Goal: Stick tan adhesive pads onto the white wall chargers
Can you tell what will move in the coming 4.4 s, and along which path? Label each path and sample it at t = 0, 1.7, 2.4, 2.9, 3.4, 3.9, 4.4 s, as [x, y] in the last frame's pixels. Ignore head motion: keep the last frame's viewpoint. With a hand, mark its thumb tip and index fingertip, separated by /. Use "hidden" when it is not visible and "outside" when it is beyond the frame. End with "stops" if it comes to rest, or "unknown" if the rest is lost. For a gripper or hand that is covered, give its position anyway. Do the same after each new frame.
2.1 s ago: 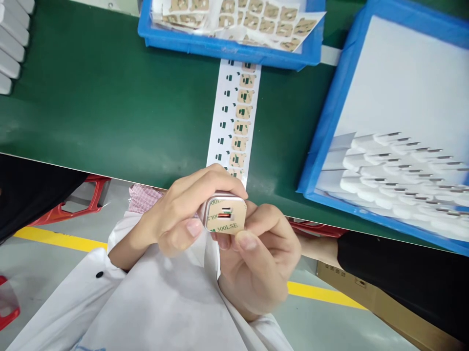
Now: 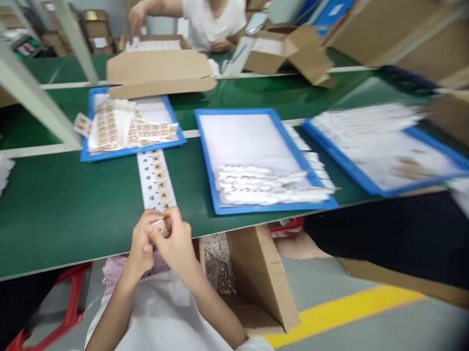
white wall charger: [159, 227] [324, 167] hidden hidden hidden hidden hidden
white backing strip of adhesive pads: [156, 183] [156, 183] [146, 211] [163, 221] [169, 221] [174, 220] [166, 230]
left hand: [145, 249]/[161, 221] [116, 213]/[122, 210] [153, 233]/[157, 221] [140, 184]/[133, 168] [142, 184]/[135, 169] [134, 175]/[134, 169] [126, 172]/[123, 184]
right hand: [148, 223]/[160, 222] [320, 160]/[319, 171] [169, 248]/[166, 231] [140, 173]/[140, 168] [137, 167]/[142, 165] [136, 169]/[138, 172] [125, 179]/[129, 178]

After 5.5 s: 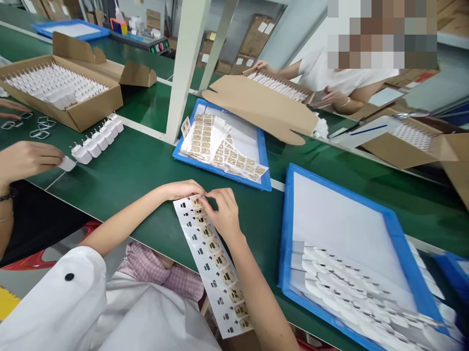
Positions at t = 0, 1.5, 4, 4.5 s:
white backing strip of adhesive pads: [213, 266] [215, 234] [224, 224] [224, 224]
white wall charger: hidden [70, 165] [94, 154] [245, 285]
tan adhesive pad: [196, 201] [223, 242] [227, 239] [288, 252]
left hand: [209, 194]/[200, 197] [237, 169]/[230, 173] [105, 160]/[93, 150] [239, 302]/[233, 262]
right hand: [201, 197]/[202, 199] [231, 245]/[227, 254] [230, 245]/[222, 252] [276, 258]/[266, 264]

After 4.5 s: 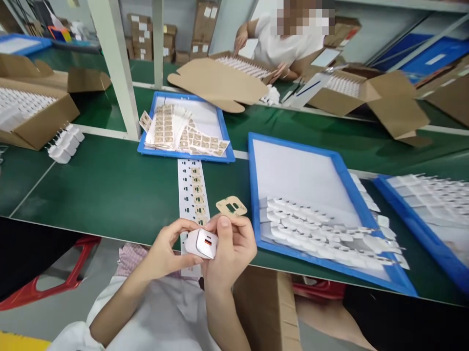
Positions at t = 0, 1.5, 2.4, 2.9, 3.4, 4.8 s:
white wall charger: [202, 244] [176, 244] [179, 242] [180, 242] stops
tan adhesive pad: [231, 206] [189, 256] [190, 253] [190, 253] [189, 253] [192, 260]
left hand: [205, 261]/[200, 230] [176, 262]/[193, 242] [181, 258]/[195, 241] [181, 257]/[195, 242] [185, 260]/[193, 243] [184, 257]/[197, 246]
right hand: [220, 213]/[218, 222] [193, 267]/[193, 279] [194, 261]/[195, 273] [192, 261]/[195, 274] [191, 260]/[195, 276] [194, 269]/[186, 277]

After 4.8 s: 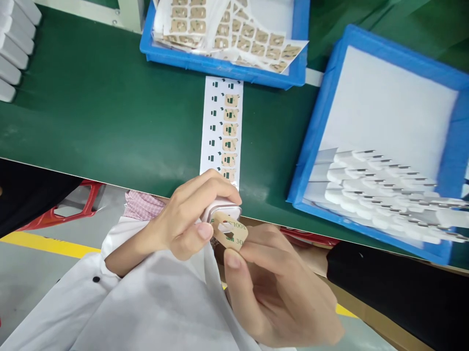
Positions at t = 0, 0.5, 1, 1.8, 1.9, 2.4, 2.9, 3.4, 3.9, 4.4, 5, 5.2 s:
white wall charger: [221, 211] [203, 201] [206, 203] [206, 202] [206, 203] [208, 202] [210, 200] [209, 202] [209, 203] [214, 200] [219, 204] [224, 208]
tan adhesive pad: [229, 231] [235, 229] [221, 220] [217, 218] [217, 218] [219, 217] [220, 216] [220, 214] [217, 211] [215, 202] [220, 206] [220, 205]
left hand: [235, 243]/[241, 214] [194, 197]/[212, 193] [210, 224]/[226, 204] [214, 225]/[227, 205] [214, 225]/[226, 205] [213, 215]/[229, 204] [212, 213]/[227, 204] [220, 223]/[230, 202] [226, 219]/[228, 200] [219, 204]/[231, 193] [200, 205]/[231, 194] [209, 224]/[237, 200]
right hand: [229, 241]/[223, 258] [253, 251]/[246, 264] [228, 235]/[223, 244] [222, 233]/[218, 242] [223, 233]/[219, 242] [222, 231]/[220, 241] [224, 228]/[223, 243] [226, 228]/[223, 244] [220, 224]/[220, 241] [231, 201]/[238, 219] [243, 200]/[231, 219] [214, 199]/[236, 219]

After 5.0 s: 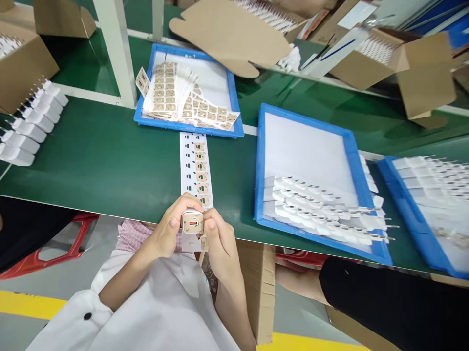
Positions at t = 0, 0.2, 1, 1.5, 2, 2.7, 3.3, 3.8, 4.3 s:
white backing strip of adhesive pads: [196, 180] [196, 180] [196, 180] [196, 180] [196, 180] [196, 180] [196, 201] [195, 205] [205, 207]
white wall charger: [192, 221] [195, 224] [197, 219] [257, 246] [400, 244] hidden hidden hidden hidden
left hand: [175, 220]/[201, 214] [181, 233]/[205, 218] [212, 214]/[206, 215] [254, 243]/[266, 241] [187, 193]/[187, 180] [189, 227]/[198, 201] [189, 178]/[198, 164] [197, 144]/[193, 150] unknown
right hand: [205, 216]/[204, 234] [188, 217]/[207, 234] [238, 215]/[206, 230] [286, 251]/[244, 223] [427, 235]/[417, 236] [217, 217]/[209, 205] [198, 156]/[199, 151] [199, 156]/[196, 154] [200, 155]/[200, 155]

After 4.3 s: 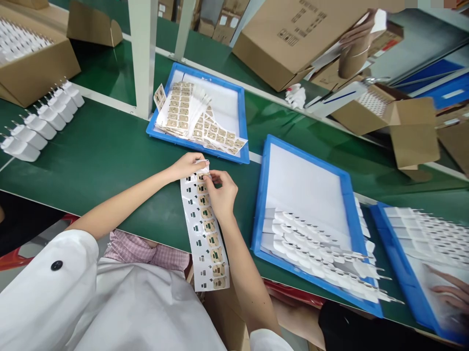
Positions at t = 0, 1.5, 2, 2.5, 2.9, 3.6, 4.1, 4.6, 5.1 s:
white backing strip of adhesive pads: [204, 229] [181, 227] [185, 207] stops
white wall charger: [20, 149] [20, 149] [20, 149] [20, 149] [64, 170] [157, 213] [198, 269] [191, 266] [189, 266]
tan adhesive pad: [204, 180] [193, 196] [194, 206] [175, 215] [181, 220] [216, 208] [276, 268] [214, 273] [196, 275]
right hand: [206, 175]/[206, 174] [200, 198]/[197, 204] [199, 207]/[198, 214] [175, 222]/[178, 226] [180, 226]/[183, 235] [214, 219]/[207, 230] [265, 268]/[255, 283] [216, 282]/[208, 293] [203, 284]/[205, 301]

